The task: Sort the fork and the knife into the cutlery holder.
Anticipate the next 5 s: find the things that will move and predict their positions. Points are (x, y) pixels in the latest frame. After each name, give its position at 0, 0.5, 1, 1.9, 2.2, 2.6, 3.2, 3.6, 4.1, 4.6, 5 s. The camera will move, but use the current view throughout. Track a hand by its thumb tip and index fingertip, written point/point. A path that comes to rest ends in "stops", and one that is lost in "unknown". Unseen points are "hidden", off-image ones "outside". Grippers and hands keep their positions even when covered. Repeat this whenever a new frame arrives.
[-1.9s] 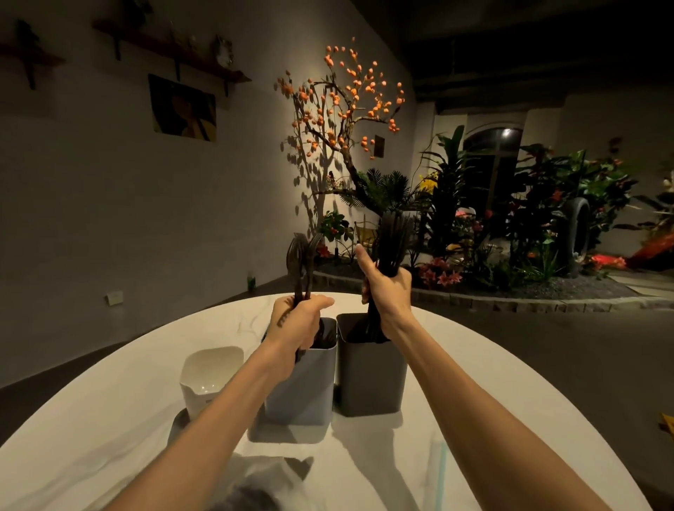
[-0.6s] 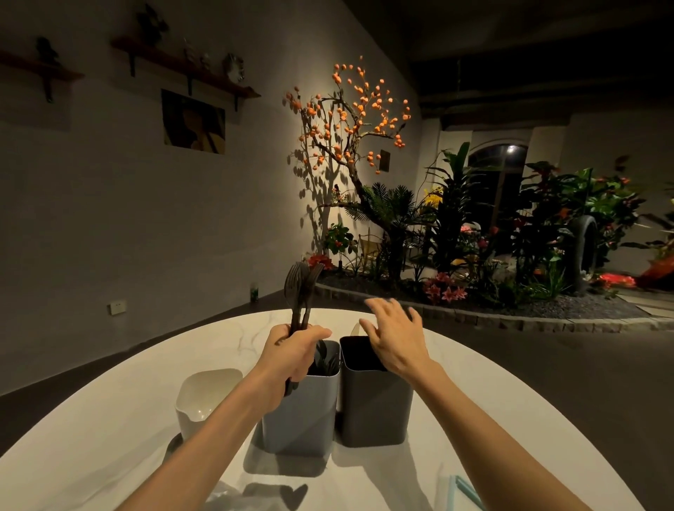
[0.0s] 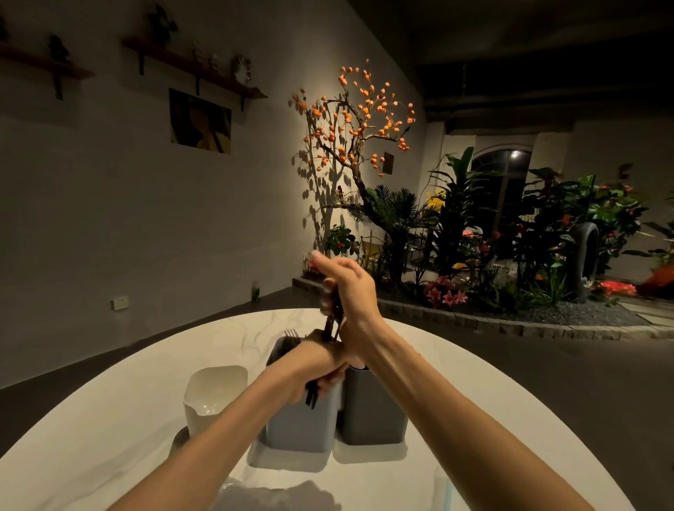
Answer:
bunch of black plastic forks: (330, 329) (364, 285) (354, 304) (345, 317) (316, 355) (297, 347) hidden hidden hidden hidden hidden
translucent plastic bag: (253, 499) (253, 499) (253, 499) (253, 499) (253, 499) (253, 499) (253, 499) (253, 499) outside outside outside
left hand: (348, 358)/(338, 366) (350, 355)/(336, 309) (328, 357)/(311, 341) (318, 353)/(326, 336) (309, 344)/(317, 330) (313, 356)/(313, 310) (274, 369)/(288, 333) (231, 488)/(249, 485) outside outside outside
right hand: (310, 257)/(321, 270) (374, 204)/(379, 241) (364, 234)/(362, 262) (346, 248)/(349, 271) (299, 301)/(306, 325) (299, 317)/(298, 318) (301, 340)/(294, 339) outside outside outside outside

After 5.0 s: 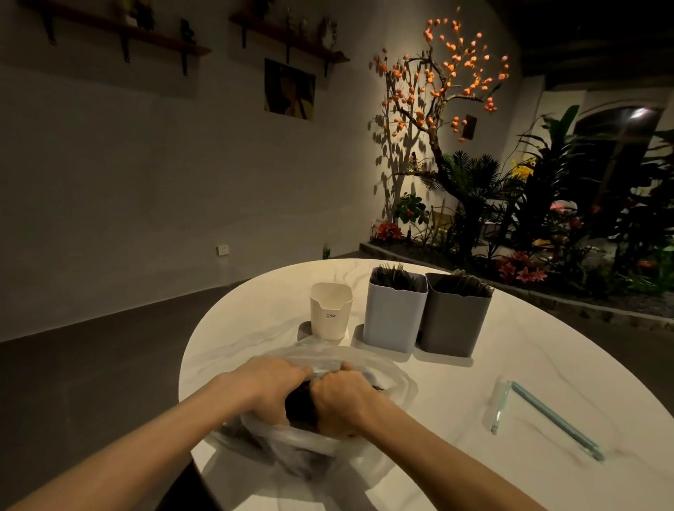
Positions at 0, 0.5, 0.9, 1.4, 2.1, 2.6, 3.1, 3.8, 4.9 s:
bunch of black plastic forks: (305, 402) (339, 362) (384, 325) (447, 345) (433, 368) (421, 363) (435, 377) (438, 375) (448, 382)
bunch of dark plastic knives: hidden hidden hidden hidden (466, 348) (502, 364) (488, 384) (478, 357) (491, 352)
translucent plastic bag: (300, 416) (314, 415) (339, 392) stops
left hand: (291, 421)/(314, 377) (351, 386)/(351, 375) (389, 359)/(374, 351) (464, 362)/(456, 370) (459, 370)/(457, 379) (447, 370)/(450, 380) (446, 366)/(462, 392) (449, 369)/(453, 383) (462, 415)/(461, 399)
right hand: (309, 405)/(314, 386) (346, 368)/(347, 356) (395, 316)/(395, 261) (441, 318)/(453, 305) (477, 340)/(451, 346) (526, 342)/(506, 340) (456, 344)/(462, 357) (454, 346)/(457, 341) (462, 339)/(468, 334)

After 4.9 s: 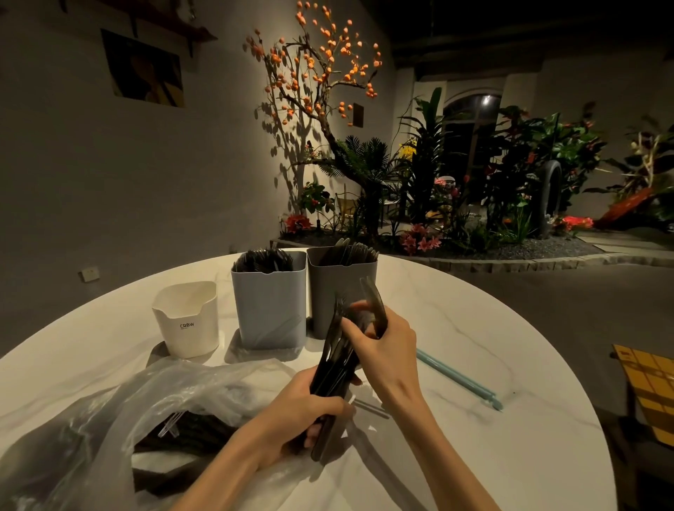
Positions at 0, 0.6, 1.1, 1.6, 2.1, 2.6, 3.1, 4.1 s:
bunch of black plastic forks: (334, 371) (345, 375) (324, 360) (324, 343) (324, 344) (332, 343) (306, 344) (294, 336)
bunch of dark plastic knives: (377, 321) (410, 330) (422, 335) (377, 350) (379, 346) (372, 347) (384, 327) (373, 315)
left hand: (354, 407)/(353, 387) (357, 409)/(362, 397) (342, 374)/(343, 377) (341, 355)/(346, 364) (346, 354)/(353, 355) (345, 364)/(344, 347) (348, 341)/(340, 341) (327, 350)/(309, 360)
right hand: (343, 314)/(350, 306) (393, 288)/(391, 297) (434, 287)/(416, 303) (322, 316)/(331, 325) (332, 311)/(340, 332) (299, 336)/(312, 327) (356, 281)/(339, 288) (351, 279)/(357, 323)

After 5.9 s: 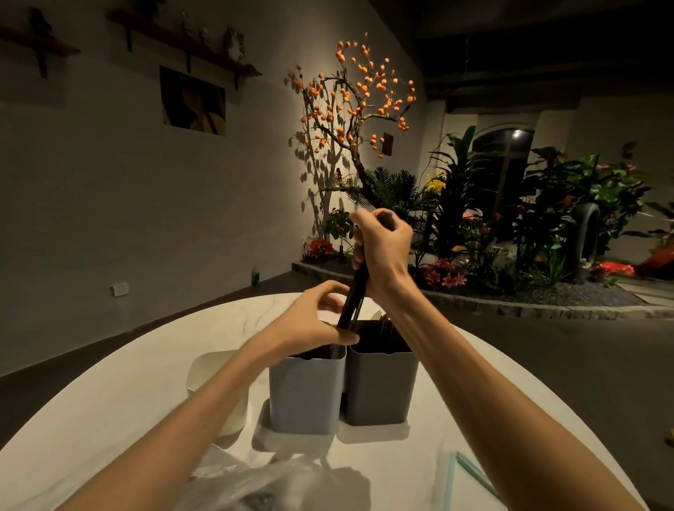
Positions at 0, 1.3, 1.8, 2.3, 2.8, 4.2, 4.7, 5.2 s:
bunch of black plastic forks: (358, 287) (327, 336) hidden hidden hidden hidden hidden hidden
bunch of mixed dark plastic cutlery: hidden hidden hidden hidden hidden outside outside (300, 462)
translucent plastic bag: (253, 485) (253, 485) (253, 485) (253, 485) outside outside outside outside
left hand: (363, 337)/(356, 298) (315, 335)/(317, 326) (282, 339)/(297, 312) (254, 485)/(271, 498) outside outside/(221, 503) outside (334, 481)/outside
right hand: (353, 220)/(362, 229) (335, 288)/(322, 285) (306, 323)/(304, 314) outside outside outside outside (348, 329)/(360, 299)

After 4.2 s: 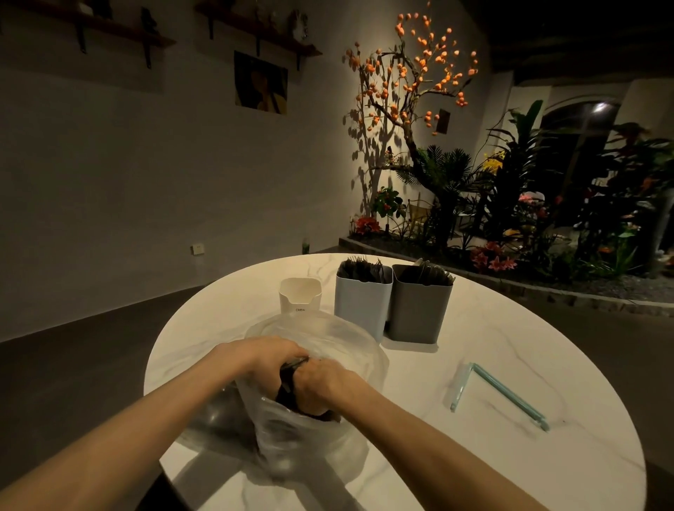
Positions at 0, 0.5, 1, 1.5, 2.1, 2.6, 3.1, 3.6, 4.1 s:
bunch of mixed dark plastic cutlery: (291, 381) (314, 361) (365, 319) (385, 330) (389, 321) (376, 357) (373, 362) (375, 359) (374, 355)
small clear plastic spoons: hidden hidden hidden hidden (471, 280) (417, 341) (412, 338) (406, 335) (435, 340)
translucent plastic bag: (290, 406) (290, 403) (299, 393) stops
left hand: (279, 399)/(308, 357) (327, 374)/(319, 363) (385, 335)/(366, 343) (418, 343)/(390, 343) (418, 307)/(411, 321) (396, 330)/(409, 327) (390, 332)/(408, 323) (397, 337)/(412, 326) (392, 328)/(399, 339)
right hand: (309, 402)/(304, 389) (334, 367)/(332, 366) (403, 223)/(409, 215) (442, 261)/(422, 261) (474, 269)/(458, 281) (409, 320)/(407, 322) (387, 342)/(386, 346) (416, 322)/(411, 332) (440, 327)/(431, 339)

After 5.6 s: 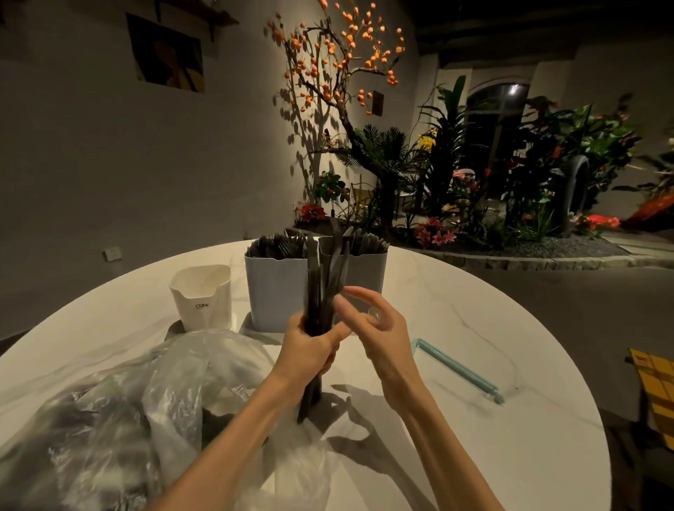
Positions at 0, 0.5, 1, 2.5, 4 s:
bunch of mixed dark plastic cutlery: (319, 321) (325, 336) (329, 337) (321, 337) (119, 265)
small clear plastic spoons: (373, 314) hidden hidden hidden (207, 247)
left hand: (350, 317)/(342, 329) (347, 322)/(348, 340) (351, 342)/(348, 348) (345, 323)/(355, 332) (151, 250)/(154, 257)
right hand: (334, 301)/(340, 287) (317, 317)/(327, 308) (331, 316)/(341, 333) (357, 293)/(350, 308) (202, 246)/(201, 242)

